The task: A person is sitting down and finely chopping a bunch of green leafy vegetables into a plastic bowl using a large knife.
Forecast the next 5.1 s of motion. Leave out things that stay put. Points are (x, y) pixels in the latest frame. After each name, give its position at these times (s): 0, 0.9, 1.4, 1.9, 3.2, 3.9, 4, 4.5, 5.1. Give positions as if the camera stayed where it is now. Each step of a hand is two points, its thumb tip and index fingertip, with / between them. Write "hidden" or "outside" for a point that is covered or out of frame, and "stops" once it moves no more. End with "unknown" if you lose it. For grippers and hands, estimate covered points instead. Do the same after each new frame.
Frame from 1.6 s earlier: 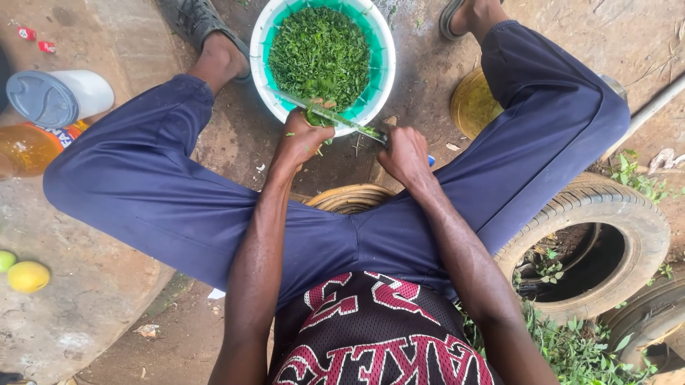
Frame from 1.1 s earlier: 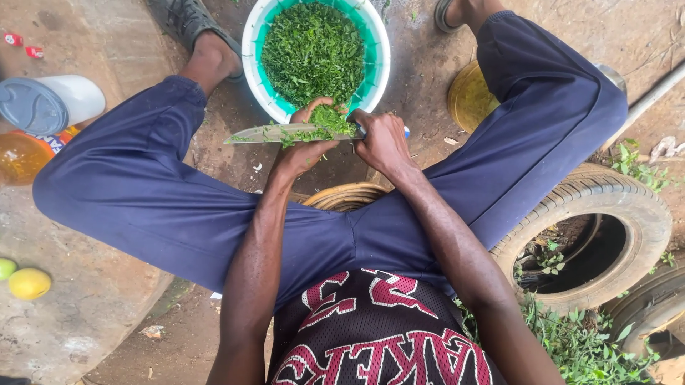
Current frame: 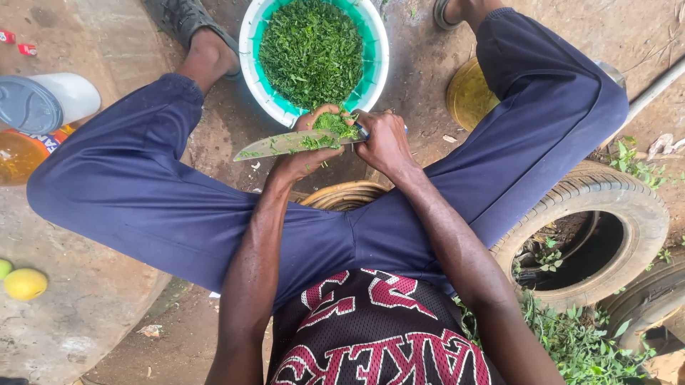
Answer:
large knife with blue handle: (316, 139) (320, 78) (309, 71) (351, 57) (302, 124) (325, 149) (331, 137) (328, 137) (334, 129)
bunch of leafy greens: (330, 125) (298, 103) (299, 102) (317, 109) (307, 103) (328, 122) (326, 124) (317, 115) (325, 125)
left hand: (348, 145)/(339, 104) (317, 97)/(308, 84) (314, 92)/(300, 79) (343, 112)/(331, 90) (317, 106)/(315, 99) (341, 134)/(337, 107) (343, 143)/(338, 112) (335, 129)/(331, 90) (339, 147)/(343, 114)
right hand: (363, 140)/(366, 135) (331, 136)/(335, 124) (312, 126)/(321, 103) (330, 109)/(337, 95) (356, 132)/(350, 113) (363, 119)/(357, 107) (371, 121)/(362, 105) (372, 135)/(356, 122) (368, 130)/(358, 115)

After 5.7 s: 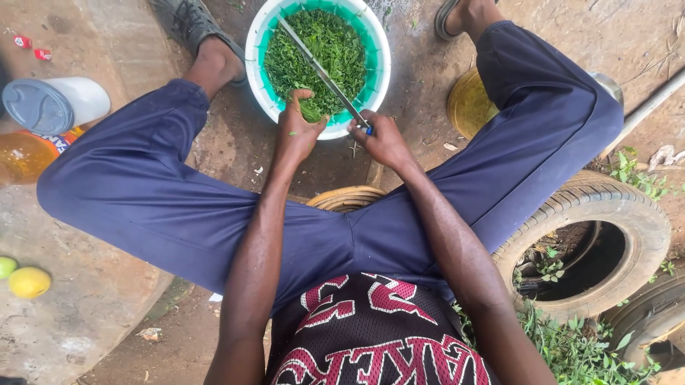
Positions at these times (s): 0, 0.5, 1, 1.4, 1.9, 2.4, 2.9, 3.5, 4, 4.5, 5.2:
large knife with blue handle: (329, 82) (355, 80) (354, 71) (351, 72) (337, 73) (305, 122) (308, 143) (342, 111) (336, 120) (315, 143) (334, 110)
bunch of leafy greens: (309, 110) (330, 115) (327, 120) (321, 113) (321, 112) (324, 105) (330, 116) (316, 118) (323, 120) (330, 120) (307, 116)
left hand: (327, 119)/(309, 96) (338, 129)/(328, 85) (335, 128)/(333, 101) (334, 117)/(334, 97) (333, 114)/(332, 92) (333, 119)/(326, 91) (345, 143)/(339, 106) (326, 130)/(329, 84) (332, 134)/(336, 104) (338, 137)/(343, 101) (316, 124)/(320, 95)
right hand: (352, 132)/(351, 127) (330, 129)/(339, 112) (331, 133)/(335, 120) (356, 125)/(355, 110) (332, 125)/(340, 136) (361, 131)/(349, 116) (356, 134)/(351, 113) (389, 126)/(384, 114) (379, 124)/(373, 115) (357, 136)/(352, 128) (376, 130)/(372, 120)

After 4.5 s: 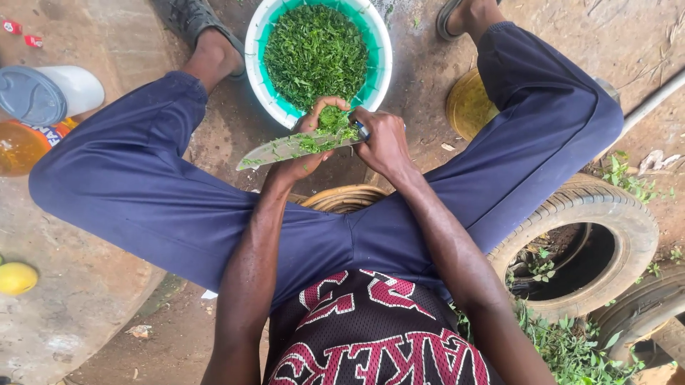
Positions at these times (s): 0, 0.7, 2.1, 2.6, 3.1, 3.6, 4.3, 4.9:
large knife with blue handle: (316, 142) (335, 109) (349, 112) (316, 154) (313, 150) (340, 117) (315, 145) (339, 118)
bunch of leafy greens: (333, 120) (308, 115) (314, 118) (323, 119) (331, 124) stops
left hand: (340, 137)/(347, 101) (318, 123)/(323, 94) (324, 124)/(331, 97) (333, 127)/(336, 96) (313, 164)/(339, 107) (338, 132)/(348, 113) (337, 138)/(339, 109) (337, 134)/(343, 104)
right hand: (358, 135)/(354, 127) (378, 130)/(373, 119) (386, 128)/(384, 121) (357, 144)/(355, 135) (362, 140)/(357, 128) (382, 128)/(378, 119) (357, 140)/(358, 132) (380, 129)/(377, 118)

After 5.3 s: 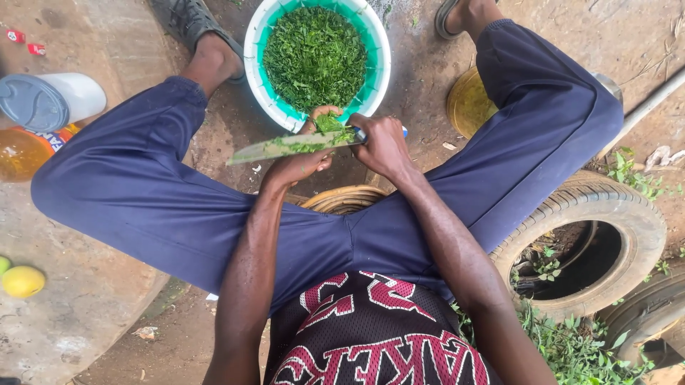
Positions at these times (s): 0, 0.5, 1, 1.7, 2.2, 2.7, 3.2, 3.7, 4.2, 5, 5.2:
large knife with blue handle: (316, 142) (315, 157) (336, 110) (318, 139) (317, 129) (325, 131) (335, 100) (336, 73) (336, 62) (308, 131) (326, 106)
bunch of leafy greens: (326, 124) (332, 128) (316, 117) (334, 120) (320, 118) (329, 125) (308, 115) (332, 113) (327, 121) (333, 116) (317, 116)
left hand: (337, 141)/(336, 109) (333, 158)/(336, 110) (328, 127)/(329, 93) (333, 141)/(345, 106) (329, 127)/(334, 99) (338, 133)/(346, 112) (318, 121)/(317, 102) (340, 120)/(328, 101) (331, 133)/(336, 108) (337, 127)/(344, 110) (322, 119)/(330, 92)
right hand: (357, 142)/(354, 133) (356, 140)/(354, 131) (376, 125)/(377, 119) (360, 131)/(353, 118) (361, 133)/(355, 124) (366, 133)/(363, 123) (368, 134)/(369, 126) (328, 129)/(334, 122) (323, 132)/(331, 126) (357, 132)/(354, 115) (372, 120)/(367, 105)

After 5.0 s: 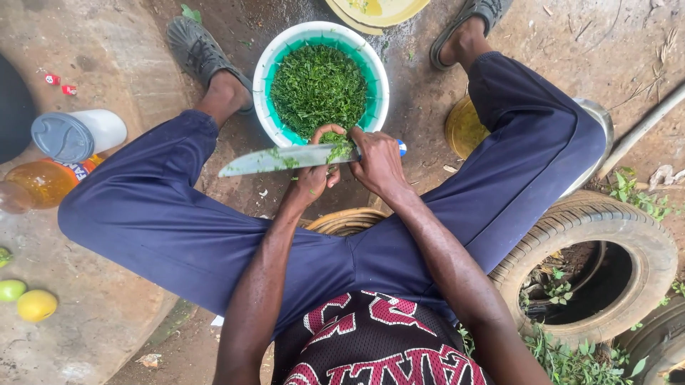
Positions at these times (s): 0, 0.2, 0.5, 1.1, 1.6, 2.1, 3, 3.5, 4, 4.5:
large knife with blue handle: (310, 156) (327, 133) (311, 157) (312, 156) (309, 154) (329, 138) (324, 146) (306, 164) (322, 146) (299, 118)
bunch of leafy greens: (334, 142) (319, 142) (329, 144) (327, 141) (326, 139) (317, 142) (321, 145) (322, 150) (318, 153) (324, 136)
left hand: (337, 152)/(344, 137) (323, 145)/(331, 120) (330, 149)/(339, 127) (326, 150)/(329, 124) (326, 147)/(327, 124) (320, 144)/(335, 132) (323, 150)/(330, 130) (331, 156)/(334, 131) (323, 153)/(335, 137) (327, 142)/(322, 130)
right hand: (356, 156)/(353, 141) (371, 145)/(366, 131) (354, 156)/(351, 145) (353, 157)/(351, 148) (351, 162)/(348, 148) (367, 151)/(365, 141) (365, 151)/(364, 145) (347, 164)/(343, 151) (361, 155)/(357, 144) (331, 157)/(333, 141)

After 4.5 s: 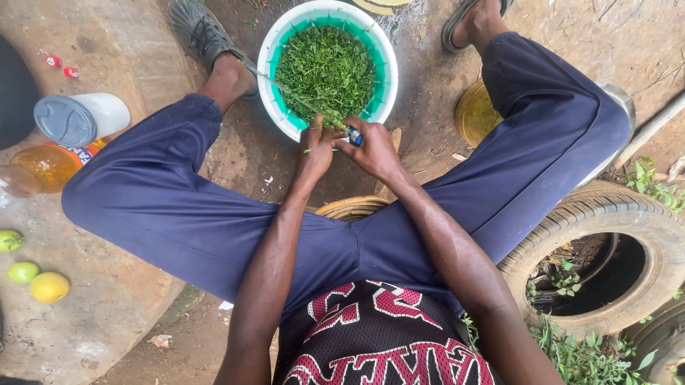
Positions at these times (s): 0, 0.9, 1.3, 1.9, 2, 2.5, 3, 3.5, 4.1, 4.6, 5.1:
large knife with blue handle: (305, 103) (294, 103) (300, 120) (306, 121) (311, 124) (310, 128) (313, 121) (322, 120) (311, 118) (336, 119) (355, 90)
left hand: (334, 128)/(329, 115) (327, 119)/(322, 99) (339, 118)/(337, 93) (336, 121)/(342, 101) (336, 125)/(343, 105) (332, 130)/(336, 103) (324, 120)/(331, 99) (321, 118)/(335, 100) (327, 122)/(337, 109) (333, 102)/(330, 112) (319, 75)/(289, 74)
right hand: (337, 143)/(340, 127) (338, 130)/(337, 117) (349, 124)/(339, 115) (354, 131)/(351, 105) (358, 130)/(353, 105) (359, 136)/(352, 111) (358, 131)/(351, 116) (366, 131)/(359, 116) (350, 139)/(347, 123) (360, 155)/(361, 127) (362, 125)/(365, 120)

